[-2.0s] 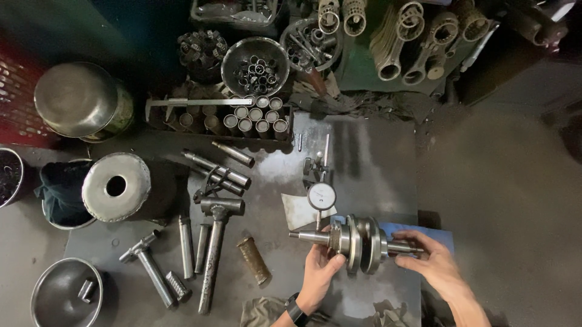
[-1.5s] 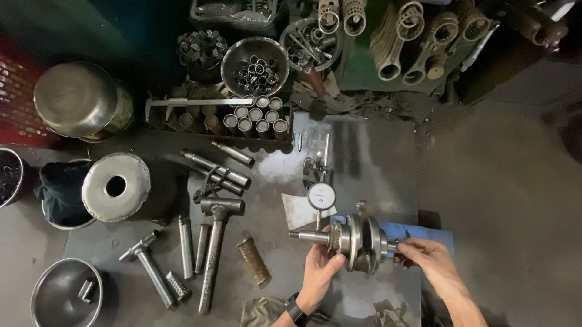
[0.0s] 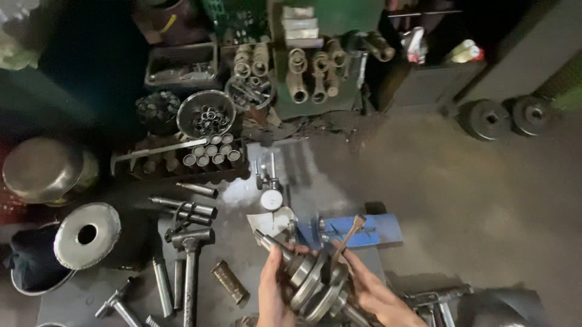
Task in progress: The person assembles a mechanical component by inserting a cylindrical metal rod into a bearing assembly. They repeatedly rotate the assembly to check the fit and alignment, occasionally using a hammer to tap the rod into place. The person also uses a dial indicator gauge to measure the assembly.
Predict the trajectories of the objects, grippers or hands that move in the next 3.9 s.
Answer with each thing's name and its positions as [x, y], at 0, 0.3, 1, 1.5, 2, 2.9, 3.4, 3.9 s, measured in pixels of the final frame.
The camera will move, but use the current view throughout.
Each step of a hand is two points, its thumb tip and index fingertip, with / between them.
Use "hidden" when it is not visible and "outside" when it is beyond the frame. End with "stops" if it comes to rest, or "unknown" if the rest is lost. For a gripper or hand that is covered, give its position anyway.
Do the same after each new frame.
steel crankshaft assembly with connecting rod: [318, 284] [392, 274] outside [497, 326] [338, 265] [304, 247] stops
left hand: [272, 247]/[294, 248] [372, 245]/[382, 235] [283, 236]/[302, 226] [309, 276]/[314, 262] [293, 269]/[294, 242] [281, 261]/[281, 256] [281, 261]/[279, 247] [290, 257]/[278, 237]
right hand: [365, 288]/[339, 253] [410, 283]/[387, 257] outside outside/[528, 319] [369, 293]/[372, 249] [324, 236]/[321, 215] [331, 231]/[327, 220] [342, 241]/[341, 249]

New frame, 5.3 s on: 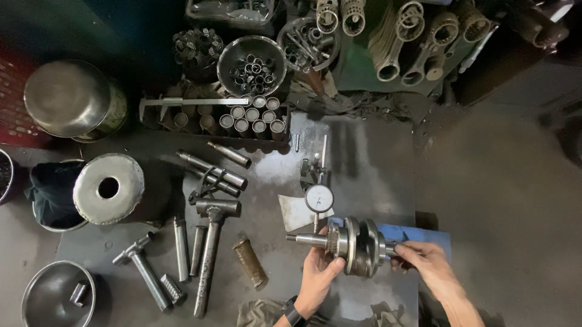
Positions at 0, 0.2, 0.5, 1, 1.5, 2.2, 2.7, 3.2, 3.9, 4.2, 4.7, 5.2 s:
steel crankshaft assembly with connecting rod: [357, 247] [358, 247] [358, 247] [358, 243] [419, 290] [361, 294] [117, 270] [113, 253] [124, 257] [135, 255] [157, 318] [252, 300]
brown hollow brass cylinder: [250, 263] [250, 263] [250, 263] [250, 263] [250, 263] [250, 263] [262, 268] [272, 250] [41, 240] outside [203, 236] [230, 250]
left hand: [342, 259]/[329, 229] [342, 260]/[329, 229] [341, 259]/[328, 229] [320, 246]/[318, 238] [375, 281]/[372, 267] [303, 283]/[333, 277] [82, 283]/[114, 267] [76, 261]/[105, 253] [90, 264]/[119, 263] [99, 263]/[129, 260] [145, 326]/[176, 314] [252, 300]/[272, 301]
right hand: [399, 250]/[395, 255] [396, 256]/[394, 248] [400, 249]/[393, 251] [390, 236]/[383, 216] [456, 271]/[420, 241] [380, 314]/[384, 246] [265, 261]/[285, 245] [272, 239]/[274, 229] [43, 250]/[48, 227] outside [197, 237]/[206, 222] [268, 321]/[248, 276]

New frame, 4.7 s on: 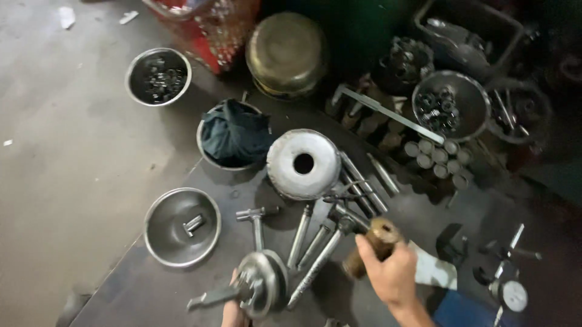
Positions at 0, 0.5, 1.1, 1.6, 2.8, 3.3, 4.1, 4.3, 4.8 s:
steel crankshaft assembly with connecting rod: [260, 283] [352, 321] outside outside outside outside stops
brown hollow brass cylinder: [372, 247] [393, 276] [421, 313] stops
left hand: [249, 284]/[276, 290] [329, 312]/[347, 325] outside outside outside/[435, 297] outside/[446, 303] outside/[449, 309] stops
right hand: [358, 242]/[367, 232] outside/[386, 306] outside outside outside outside outside outside outside

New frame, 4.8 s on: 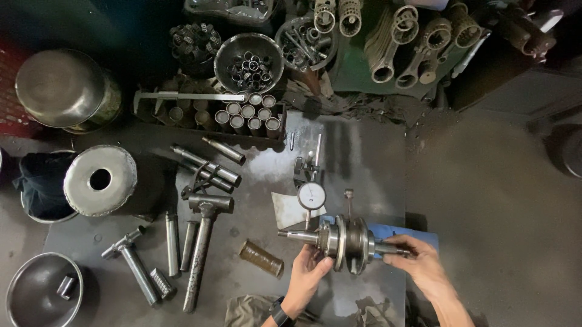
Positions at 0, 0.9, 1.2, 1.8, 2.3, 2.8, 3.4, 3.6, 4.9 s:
left hand: [329, 259]/[325, 237] [328, 260]/[325, 240] [327, 261]/[322, 237] [325, 263]/[319, 238] [326, 264]/[321, 241] [322, 264]/[317, 243] [322, 265]/[318, 248] [324, 266]/[320, 249] [327, 268]/[324, 250]
right hand: [386, 260]/[385, 247] [387, 261]/[386, 242] [390, 251]/[384, 251] [392, 244]/[385, 251] [393, 255]/[388, 243] [377, 254]/[375, 239] [378, 252]/[375, 242] [376, 256]/[377, 238] [388, 246]/[381, 251]

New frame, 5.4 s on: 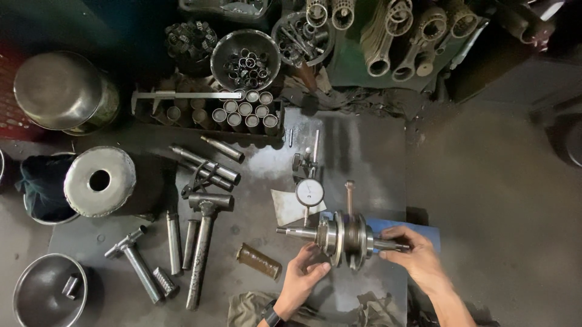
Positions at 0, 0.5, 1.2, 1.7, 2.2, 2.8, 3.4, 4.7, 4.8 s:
steel crankshaft assembly with connecting rod: [346, 239] [346, 238] [344, 239] [345, 238] [341, 233] [395, 271] [127, 286] [107, 249] [105, 251]
brown hollow brass cylinder: [259, 261] [259, 261] [259, 261] [259, 261] [259, 261] [259, 261] [264, 252] [26, 225] outside
left hand: [326, 266]/[321, 245] [325, 264]/[319, 245] [324, 264]/[319, 246] [319, 257]/[314, 239] [305, 231]/[311, 229] [339, 249]/[384, 263] [87, 301]/[120, 287] [72, 258]/[100, 254] [70, 260]/[98, 254]
right hand: [382, 256]/[382, 241] [387, 242]/[382, 246] [394, 235]/[385, 243] [384, 254]/[383, 237] [357, 213]/[350, 212] [453, 280]/[418, 246] [263, 257]/[280, 233] [25, 238]/[30, 211] outside

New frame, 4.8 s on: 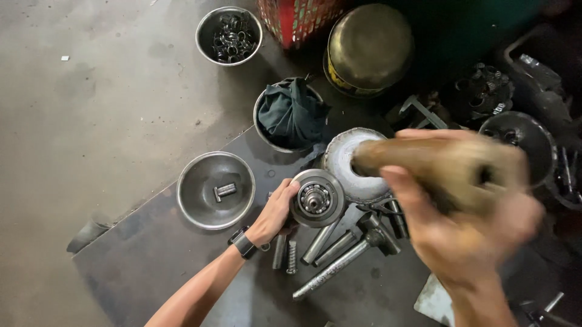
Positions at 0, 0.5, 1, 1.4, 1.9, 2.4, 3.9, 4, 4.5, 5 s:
steel crankshaft assembly with connecting rod: [316, 198] [291, 239] outside outside outside outside outside outside outside outside
brown hollow brass cylinder: [436, 170] [423, 240] [389, 299] stops
left hand: [293, 182]/[303, 191] [266, 227]/[287, 233] unknown
right hand: [383, 164]/[424, 137] [397, 232]/[423, 216] outside/[433, 321] outside outside outside outside outside outside outside

